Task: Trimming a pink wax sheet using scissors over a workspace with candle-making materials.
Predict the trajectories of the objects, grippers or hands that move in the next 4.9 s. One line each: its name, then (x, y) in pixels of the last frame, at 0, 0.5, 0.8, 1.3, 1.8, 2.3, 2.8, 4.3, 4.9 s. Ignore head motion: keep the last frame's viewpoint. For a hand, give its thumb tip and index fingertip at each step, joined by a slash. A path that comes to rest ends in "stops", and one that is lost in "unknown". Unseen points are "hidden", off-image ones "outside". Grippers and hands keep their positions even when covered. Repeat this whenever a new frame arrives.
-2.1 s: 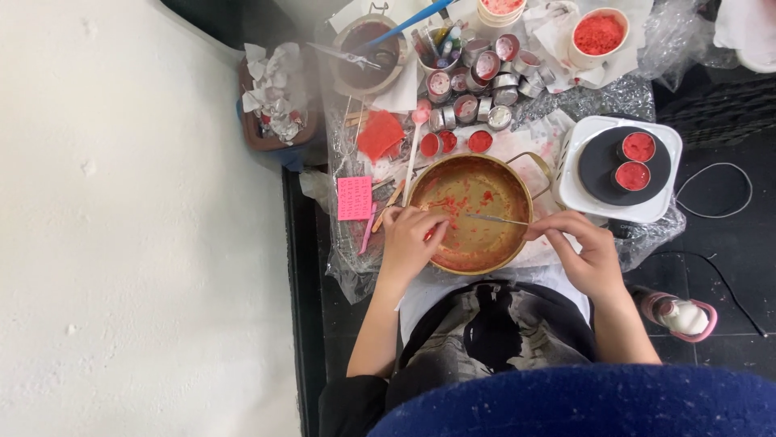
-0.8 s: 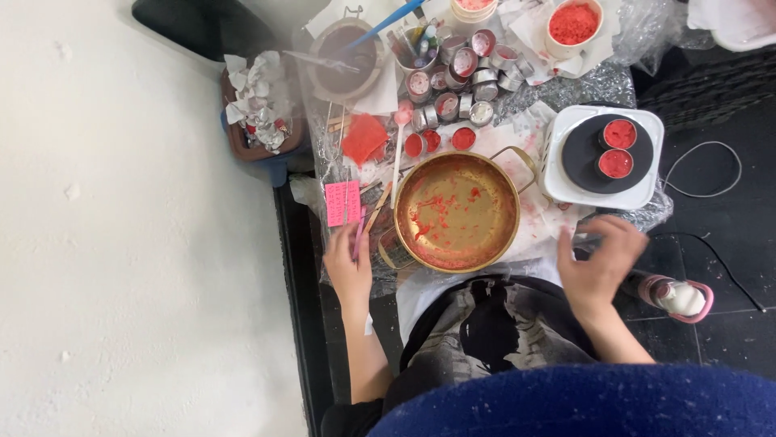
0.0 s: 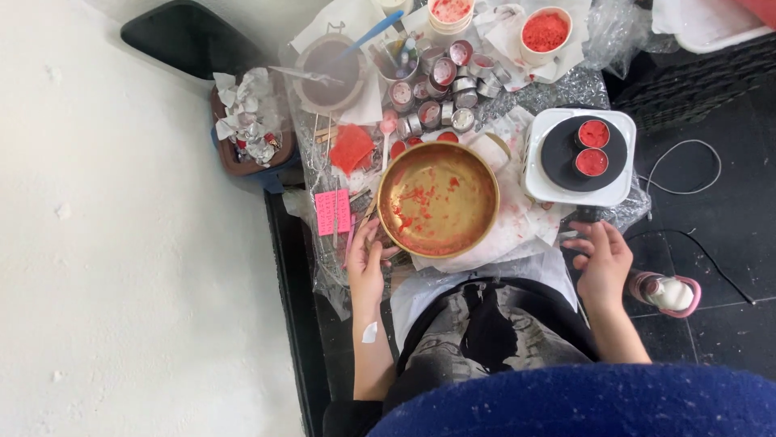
brass pan with two handles: (438, 199) (441, 196) (451, 205) (442, 214) (438, 218) (435, 226) (451, 211) (464, 242) (463, 243)
pink-handled needle tool: hidden hidden hidden hidden hidden (332, 226) (471, 205) (687, 197) (678, 178)
tealight tin of red wax: (593, 134) (593, 134) (593, 134) (593, 134) (593, 134) (593, 134) (593, 134) (593, 134) (623, 173)
left hand: (376, 243)/(371, 222) (385, 246)/(381, 222) (399, 254)/(399, 234) (406, 268)/(400, 257) (360, 227)/(355, 220) (336, 214)/(332, 209) (433, 200)/(435, 198) (398, 224)/(404, 216) (396, 224)/(406, 220)
right hand: (597, 225)/(593, 221) (633, 227)/(628, 231) (540, 225)/(538, 206) (449, 211)/(445, 187) (447, 204)/(434, 183) (443, 218)/(436, 202) (473, 215)/(465, 205) (692, 187)/(683, 192) (679, 170)/(673, 175)

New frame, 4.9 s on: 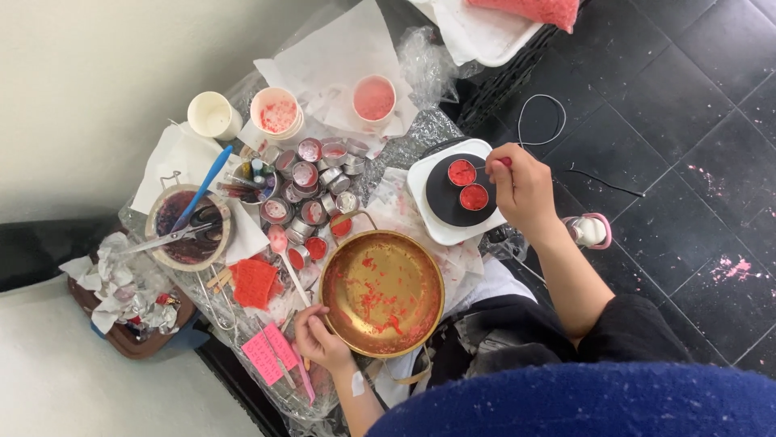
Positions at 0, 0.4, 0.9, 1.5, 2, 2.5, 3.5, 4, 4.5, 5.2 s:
pink-handled needle tool: (497, 164) (508, 153) (497, 164) (500, 165) (493, 169) (513, 183) (508, 179) (504, 187) (519, 185) (514, 184)
right hand: (494, 158)/(492, 163) (516, 144)/(508, 149) (499, 156)/(495, 162) (498, 157)/(496, 163) (490, 163)/(492, 162) (510, 170)/(508, 178) (504, 168)/(502, 176) (501, 177)/(499, 185) (527, 176)/(520, 175) (516, 175)/(514, 177)

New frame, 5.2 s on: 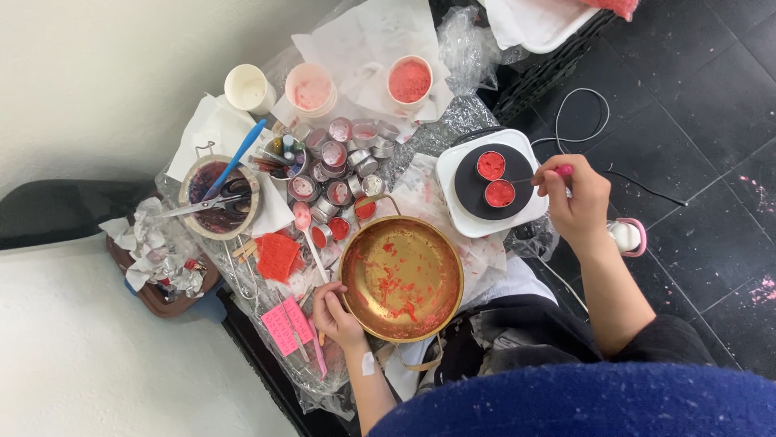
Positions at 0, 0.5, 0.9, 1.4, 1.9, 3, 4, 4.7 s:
brass pan with two handles: (400, 279) (401, 277) (401, 277) (391, 279) (376, 283) (354, 275) stops
pink-handled needle tool: (546, 176) (551, 178) (543, 183) (503, 215) (392, 280) (379, 269) hidden hidden
square pink-red wax sheet: (278, 256) (278, 256) (278, 256) (278, 256) (278, 256) (260, 257) (295, 270) (361, 234)
left hand: (328, 293)/(339, 285) (327, 292)/(337, 285) (326, 292)/(337, 284) (328, 288)/(337, 281) (320, 286)/(324, 277) (262, 281)/(252, 272) (295, 294)/(293, 284) (284, 259)/(266, 247)
right hand: (549, 167)/(546, 168) (563, 172)/(552, 172) (547, 175)/(542, 175) (495, 208)/(493, 208) (396, 292)/(387, 285) (389, 283)/(372, 278) (334, 319)/(306, 283) (370, 231)/(361, 220)

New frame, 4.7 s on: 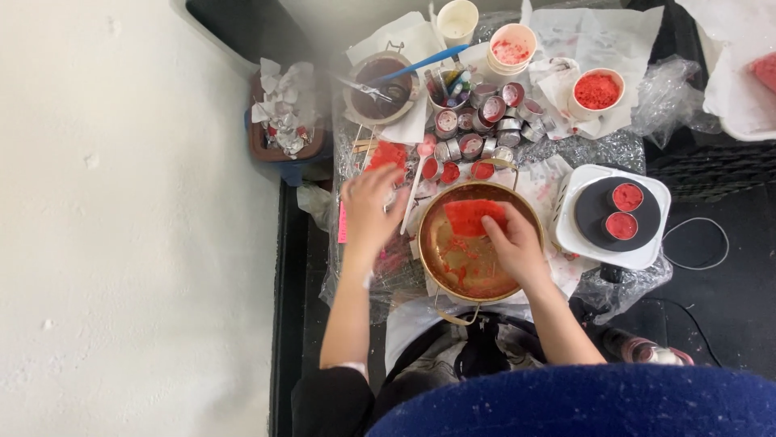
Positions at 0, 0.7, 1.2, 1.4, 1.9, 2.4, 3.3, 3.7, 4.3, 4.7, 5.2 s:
square pink-red wax sheet: (474, 217) (461, 251) (474, 243) (486, 242) (476, 236) (470, 243) (472, 245) (471, 244) (477, 242) (450, 216) (450, 223)
black-handled scissors: (369, 91) (364, 84) (403, 107) (469, 176) (504, 210) (497, 211) (498, 216) (494, 217) (500, 212) (493, 232) (489, 236)
small empty tealight tin: (446, 123) (446, 123) (446, 123) (446, 123) (446, 123) (446, 109) (409, 168) (401, 257) stops
left hand: (407, 190)/(401, 171) (390, 96)/(382, 89) (408, 127)/(408, 114) (454, 195)/(459, 180) (450, 216)/(461, 212) (452, 124)/(444, 104) (422, 180)/(413, 152) (411, 270)/(397, 244) (479, 247)/(473, 219) (445, 221)/(440, 212) (439, 223)/(446, 217)
right hand: (487, 219)/(483, 206) (475, 254)/(471, 240) (488, 250)/(484, 237) (499, 237)/(492, 219) (488, 228)/(483, 221) (483, 234)/(477, 230) (483, 238)/(479, 234) (484, 234)/(478, 224) (489, 232)/(486, 221) (503, 256)/(491, 208) (492, 275)/(478, 215)

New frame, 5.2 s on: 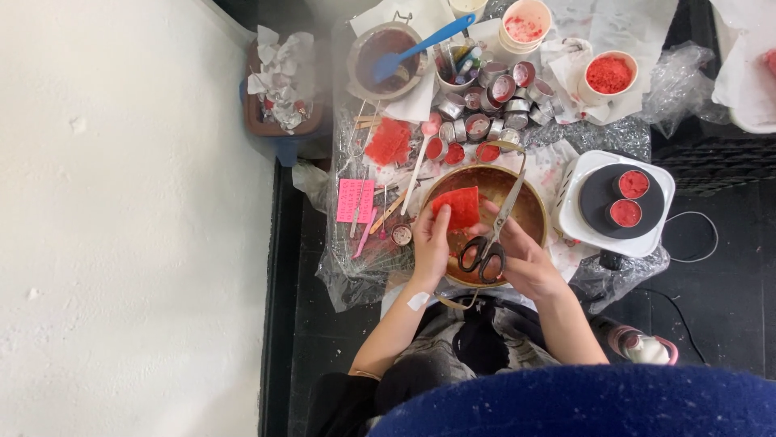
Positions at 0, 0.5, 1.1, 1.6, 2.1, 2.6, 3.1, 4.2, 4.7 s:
square pink-red wax sheet: (456, 209) (387, 186) hidden hidden (390, 188) stops
ragged pink-red wax sheet: (388, 142) (388, 142) (388, 142) (394, 139) (475, 220) (480, 232) (462, 219) (451, 225) (446, 226)
black-handled scissors: (498, 225) (499, 224) (497, 225) (508, 221) (526, 209) (531, 211) (544, 228) (496, 265) (486, 266)
left hand: (444, 208)/(452, 202) (382, 173)/(374, 165) (413, 163)/(399, 150) (400, 147)/(396, 144) (451, 203)/(450, 192) (455, 220)/(485, 223) (453, 224)/(450, 204) (455, 225)/(441, 204) (450, 225)/(439, 202)
right hand: (499, 265)/(487, 202) (485, 263)/(486, 206) (480, 261)/(485, 208) (491, 251)/(499, 203) (503, 227)/(509, 202) (501, 229)/(518, 203) (533, 252)/(526, 209) (476, 301)/(481, 270) (472, 303)/(479, 276)

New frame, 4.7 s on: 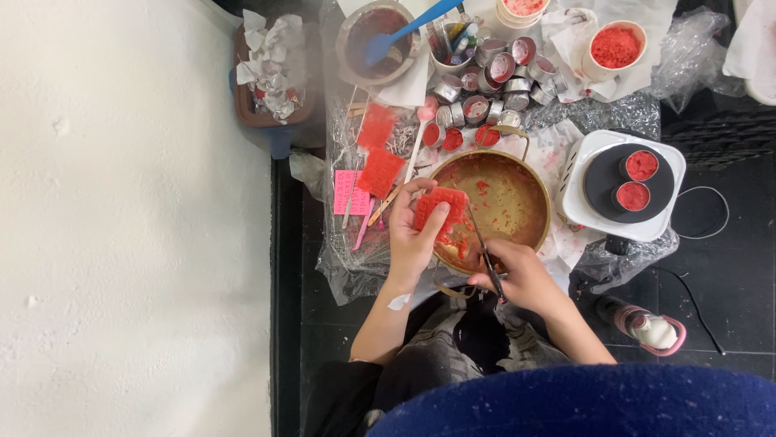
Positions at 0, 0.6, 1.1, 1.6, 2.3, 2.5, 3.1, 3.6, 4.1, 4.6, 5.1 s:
ragged pink-red wax sheet: (439, 209) (437, 209) (434, 206) (437, 207) (443, 208) (436, 205) (433, 211) (439, 194) (450, 195) (462, 200) (466, 205)
black-handled scissors: (483, 248) (486, 250) (488, 255) (489, 257) (492, 255) (487, 254) (487, 258) (485, 262) (482, 265) stops
left hand: (445, 207)/(433, 183) (447, 210)/(440, 187) (447, 210)/(433, 174) (452, 211)/(438, 177) (448, 223)/(436, 192) (443, 214)/(434, 188) (449, 224)/(444, 196) (442, 217)/(441, 209) (446, 216)/(443, 220) (451, 221)/(450, 217) (453, 221)/(451, 226)
right hand: (468, 286)/(476, 257) (477, 283)/(483, 275) (483, 295)/(485, 278) (485, 295)/(487, 284) (482, 284)/(490, 278) (478, 289)/(486, 280) (483, 297)/(488, 283) (481, 300)/(489, 285) (481, 309)/(487, 289) (479, 305)/(485, 290) (485, 312)/(492, 302)

